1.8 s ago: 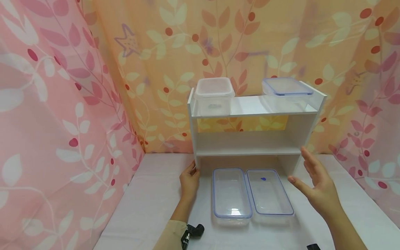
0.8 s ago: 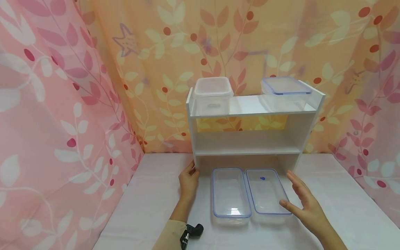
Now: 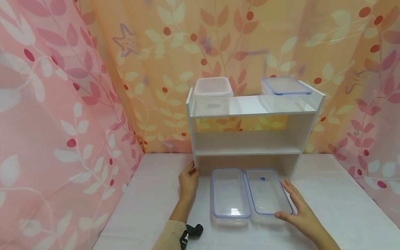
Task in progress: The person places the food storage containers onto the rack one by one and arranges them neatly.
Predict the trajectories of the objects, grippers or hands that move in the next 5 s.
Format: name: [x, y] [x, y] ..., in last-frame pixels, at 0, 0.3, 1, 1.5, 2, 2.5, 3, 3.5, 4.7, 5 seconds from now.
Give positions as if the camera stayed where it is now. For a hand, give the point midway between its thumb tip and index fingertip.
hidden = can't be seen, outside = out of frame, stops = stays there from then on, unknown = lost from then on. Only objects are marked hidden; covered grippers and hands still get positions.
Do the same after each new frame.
clear container with blue-rimmed lid and blue valve: [268, 194] [268, 194] [267, 194] [267, 194] [268, 194] [270, 193] [272, 191] [272, 190] [265, 184] [261, 179]
right hand: [279, 200] [276, 203] [274, 207] [274, 208] [276, 207] [279, 206] [281, 205] [282, 205] [275, 199] [271, 193]

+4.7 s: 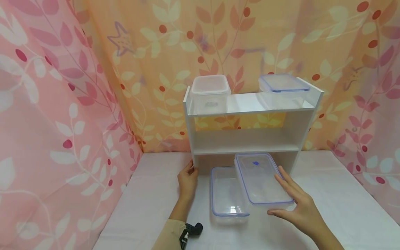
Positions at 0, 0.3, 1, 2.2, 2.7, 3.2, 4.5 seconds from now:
clear container with blue-rimmed lid and blue valve: [263, 182] [259, 177] [251, 166] [235, 151] [229, 147] [225, 142] [217, 135]
right hand: [273, 197] [270, 191] [260, 177] [243, 159] [236, 154] [230, 148] [221, 138]

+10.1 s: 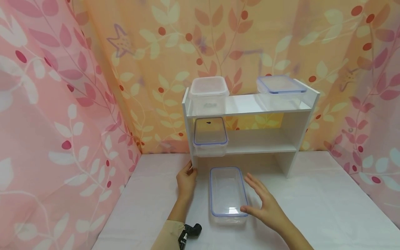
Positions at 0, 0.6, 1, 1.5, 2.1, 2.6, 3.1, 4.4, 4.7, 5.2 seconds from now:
larger clear container with blue-rimmed lid: [228, 194] [228, 194] [228, 194] [229, 195] [228, 195] [229, 195] [229, 195] [233, 194] [242, 194] [252, 191]
right hand: [242, 195] [240, 200] [238, 204] [236, 208] [235, 207] [235, 207] [236, 207] [243, 206] [253, 207] [268, 205]

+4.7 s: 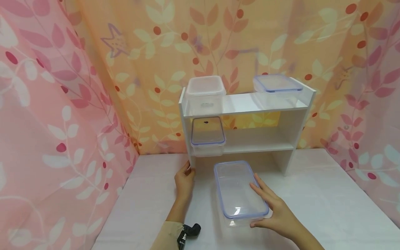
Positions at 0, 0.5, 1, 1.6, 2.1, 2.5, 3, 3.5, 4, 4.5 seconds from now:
larger clear container with blue-rimmed lid: [240, 194] [250, 190] [263, 181] [273, 165] [275, 154] [274, 146] [272, 138] [272, 134] stops
right hand: [251, 206] [266, 204] [279, 196] [290, 177] [291, 163] [289, 154] [286, 144] [284, 138] [281, 135] [280, 135]

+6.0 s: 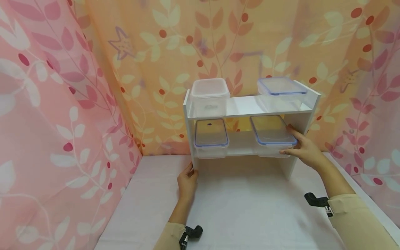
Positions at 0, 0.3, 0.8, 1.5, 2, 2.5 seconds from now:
right hand: [285, 138] [286, 139] [287, 140] [293, 146] [297, 152] [298, 163]

